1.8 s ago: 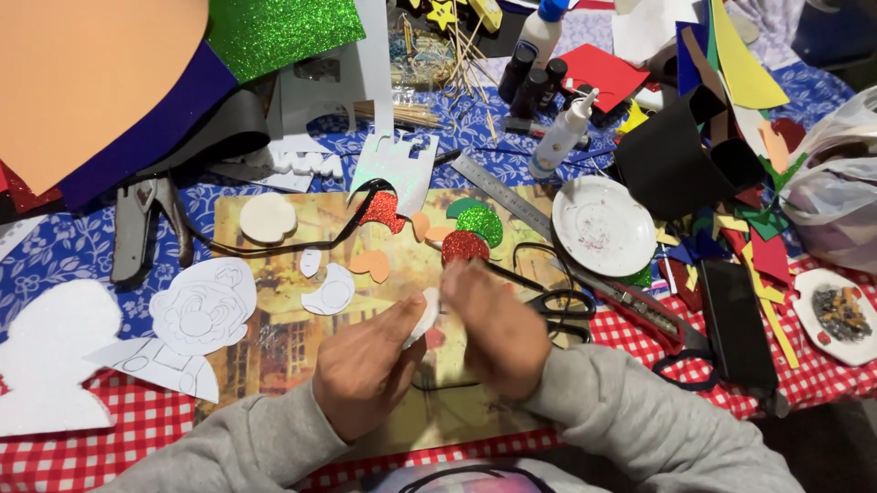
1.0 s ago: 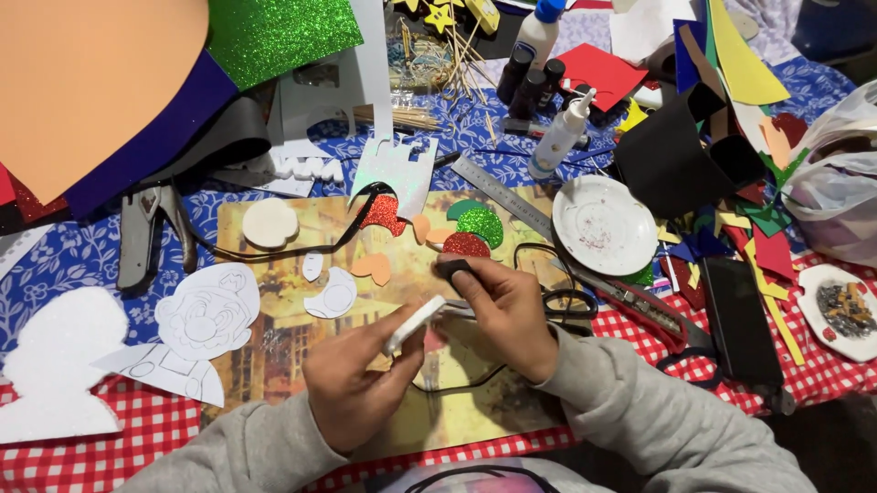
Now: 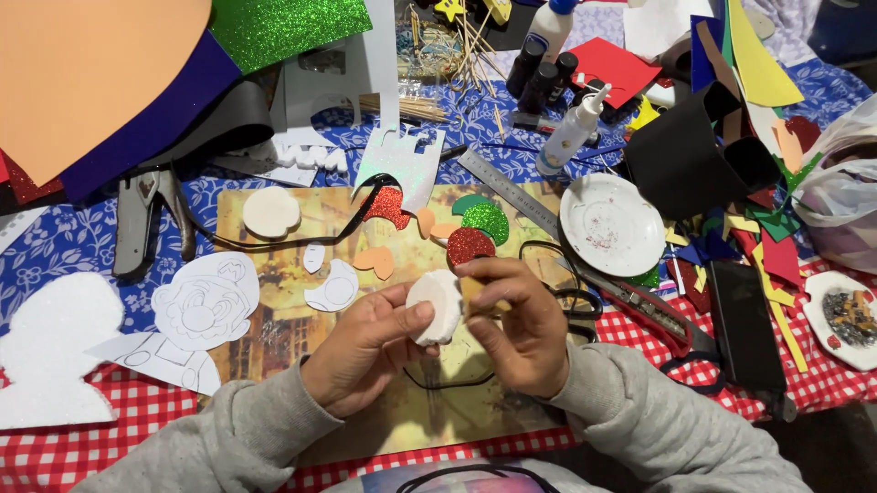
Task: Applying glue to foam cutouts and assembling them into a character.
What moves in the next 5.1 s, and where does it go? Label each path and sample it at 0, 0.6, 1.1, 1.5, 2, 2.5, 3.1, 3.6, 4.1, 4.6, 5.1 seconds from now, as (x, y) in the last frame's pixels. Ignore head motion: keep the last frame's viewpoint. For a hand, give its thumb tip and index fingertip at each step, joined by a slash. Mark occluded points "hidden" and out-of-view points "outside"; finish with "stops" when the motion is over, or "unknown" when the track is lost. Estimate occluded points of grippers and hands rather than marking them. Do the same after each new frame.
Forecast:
round white foam cutout: (434, 307) (427, 303) (429, 308) (430, 312) (434, 314) (430, 314) (434, 318) (438, 327) (428, 313) stops
small black and tan sandpaper piece: (476, 293) (470, 302) (474, 281) (469, 304) (474, 322) hidden hidden hidden (480, 264) (477, 274) (461, 283)
left hand: (424, 303)/(449, 292) (419, 299)/(442, 296) (424, 303)/(444, 302) (425, 307)/(443, 305) (427, 311)/(448, 310) (428, 312)/(445, 311) (427, 316)/(448, 315) (430, 320)/(449, 317) (433, 330)/(433, 309) (421, 329)/(425, 299) (419, 341)/(427, 307)
right hand: (480, 312)/(486, 289) (466, 295)/(462, 275) (470, 288)/(483, 286) (477, 292)/(493, 291) (479, 299)/(492, 298) (459, 299)/(472, 296) (460, 298)/(474, 296) (463, 311)/(479, 308) (491, 243)/(479, 241) (488, 266)/(481, 247) (482, 282)/(463, 276)

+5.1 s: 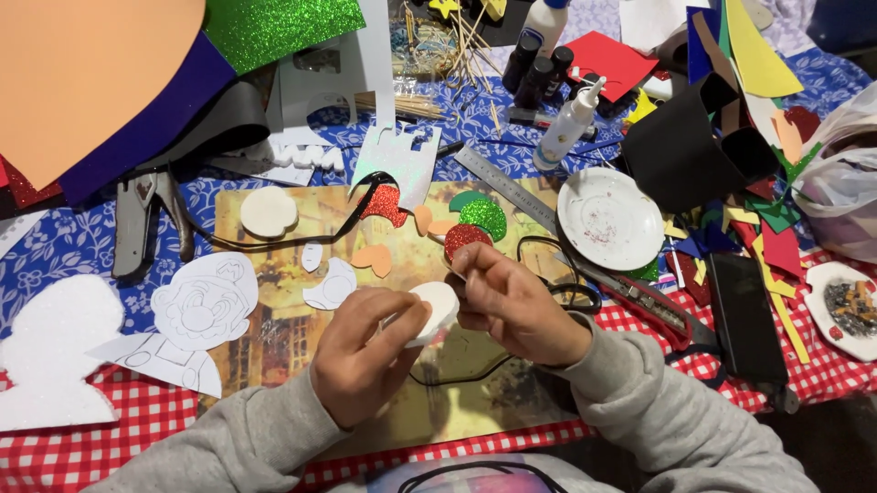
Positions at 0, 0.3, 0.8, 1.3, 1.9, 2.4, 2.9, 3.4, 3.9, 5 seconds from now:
left hand: (416, 338)/(423, 305) (416, 343)/(429, 306) (427, 349)/(421, 312) (421, 343)/(419, 310) (422, 346)/(420, 309) (409, 340)/(416, 307) (411, 340)/(425, 302) (407, 332)/(418, 302) (413, 340)/(418, 307) (412, 340)/(415, 323)
right hand: (478, 279)/(460, 273) (484, 288)/(465, 275) (460, 305)/(449, 268) (461, 316)/(446, 283) (467, 328)/(447, 291) (468, 281)/(446, 265) (464, 330)/(441, 271) (482, 351)/(463, 280) (484, 333)/(450, 282) (459, 297)/(442, 259)

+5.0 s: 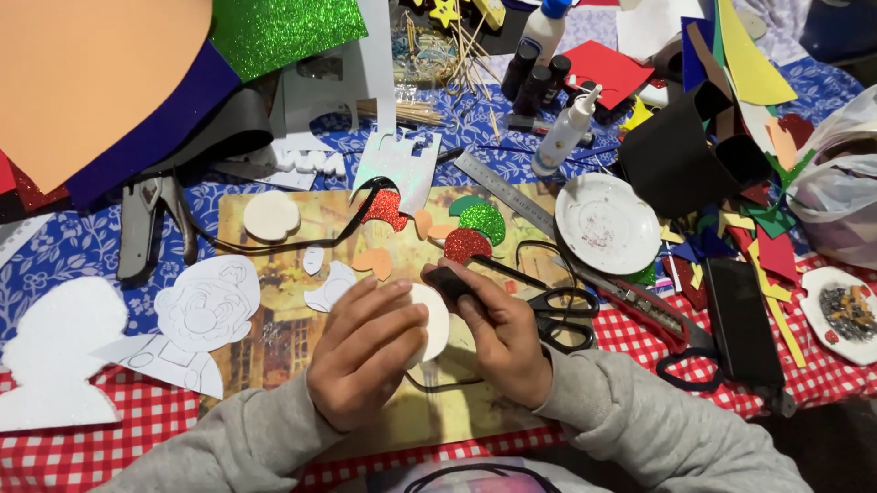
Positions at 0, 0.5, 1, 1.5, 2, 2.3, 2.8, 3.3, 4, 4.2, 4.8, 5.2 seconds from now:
round white foam cutout: (426, 322) (427, 327) (431, 337) (437, 340) (426, 343) (432, 340) (421, 334) (428, 331) (426, 317) (423, 311) (417, 303) (439, 340)
small black and tan sandpaper piece: (449, 286) (448, 304) (446, 324) (467, 330) hidden hidden hidden hidden (456, 272) (449, 292) (466, 294) (451, 314)
left hand: (414, 344)/(417, 328) (418, 347)/(420, 328) (420, 350)/(419, 334) (422, 357)/(423, 339) (425, 363)/(421, 340) (431, 365)/(419, 337) (426, 354)/(416, 327) (420, 353)/(414, 328) (413, 347)/(421, 323) (414, 348)/(422, 318) (409, 333)/(416, 309) (420, 353)/(423, 343)
right hand: (461, 302)/(444, 264) (487, 348)/(457, 292) (486, 342)/(451, 294) (474, 340)/(459, 278) (482, 346)/(458, 301) (491, 328)/(471, 277) (478, 341)/(452, 298) (486, 330)/(466, 269) (472, 282)/(456, 249) (456, 317)/(441, 273) (473, 321)/(456, 274) (486, 337)/(462, 285)

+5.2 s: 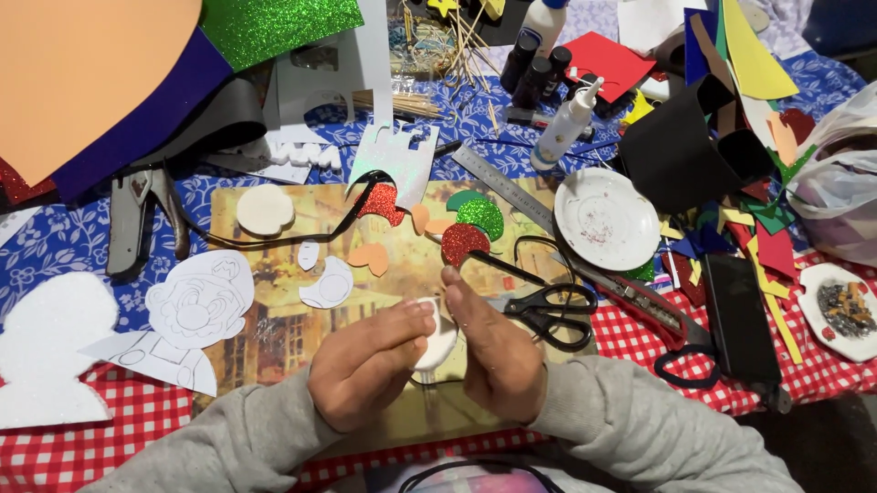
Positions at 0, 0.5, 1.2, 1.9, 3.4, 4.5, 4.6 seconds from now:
right hand: (482, 333)/(458, 280) (463, 340)/(450, 269) (467, 342)/(449, 286) (469, 337)/(454, 277) (464, 332)/(460, 278) (473, 338)/(459, 280) (475, 335)/(467, 279)

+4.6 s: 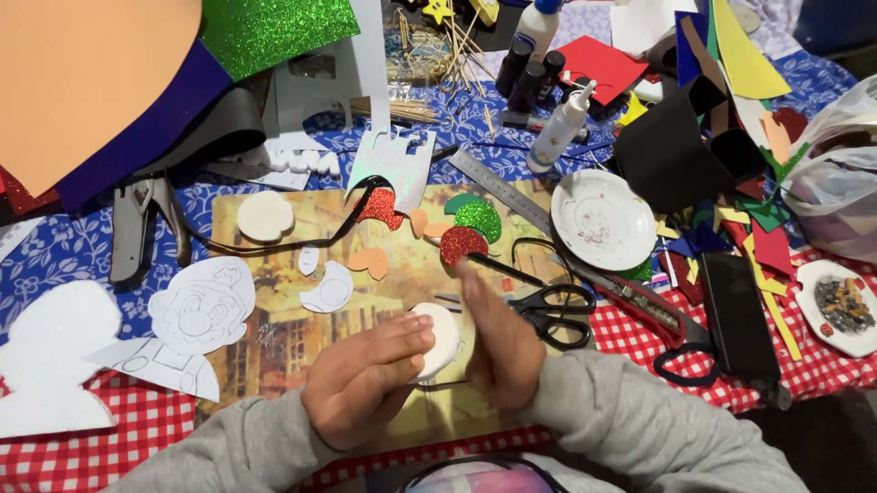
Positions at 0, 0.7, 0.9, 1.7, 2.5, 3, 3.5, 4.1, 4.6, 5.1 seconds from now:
round white foam cutout: (434, 340) (433, 340) (437, 347) (435, 344) (434, 335) (425, 322) (420, 301) (415, 305) stops
small black and tan sandpaper piece: hidden hidden hidden (469, 277) (460, 271) (475, 284) (478, 288) (466, 286) (480, 293) (473, 333)
left hand: (419, 362)/(416, 357) (428, 366)/(411, 357) (424, 366)/(411, 359) (420, 371)/(418, 371) (418, 358)/(409, 367) (419, 342)/(424, 332) (431, 325)/(415, 263) (424, 311)/(421, 266) (421, 312)/(423, 274) (417, 311)/(421, 274)
right hand: (476, 338)/(467, 282) (468, 346)/(463, 290) (446, 340)/(462, 274) (482, 298)/(467, 250) (465, 282)/(446, 251) (464, 304)/(452, 288) (462, 302)/(458, 281) (493, 271)/(450, 273) (500, 310)/(478, 286) (484, 351)/(470, 316)

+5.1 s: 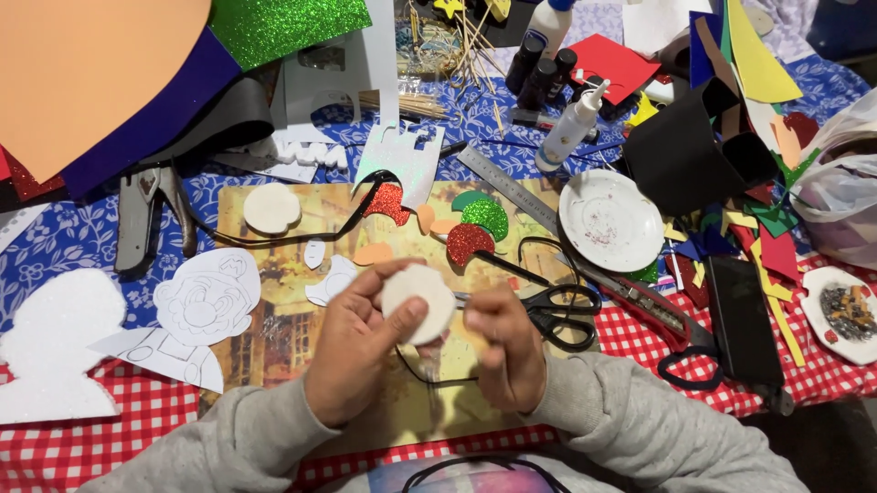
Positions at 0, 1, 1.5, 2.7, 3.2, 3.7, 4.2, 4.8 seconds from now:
round white foam cutout: (418, 304) (433, 329) (436, 333) (437, 330) (435, 333) (430, 330) (431, 329) (424, 322)
small black and tan sandpaper piece: (476, 329) (474, 336) (480, 354) (486, 319) (489, 326) (477, 335) (497, 316) (482, 285)
left hand: (420, 307)/(424, 269) (427, 325)/(443, 287) (429, 331)/(447, 293) (431, 324)/(452, 295) (429, 330)/(443, 292) (430, 336)/(439, 292) (430, 334)/(440, 291) (429, 328)/(433, 282)
right hand: (487, 347)/(473, 312) (485, 362)/(476, 319) (502, 377)/(481, 330) (479, 363)/(482, 320) (508, 352)/(484, 312) (503, 350)/(474, 315) (517, 338)/(484, 311) (497, 276)/(505, 274)

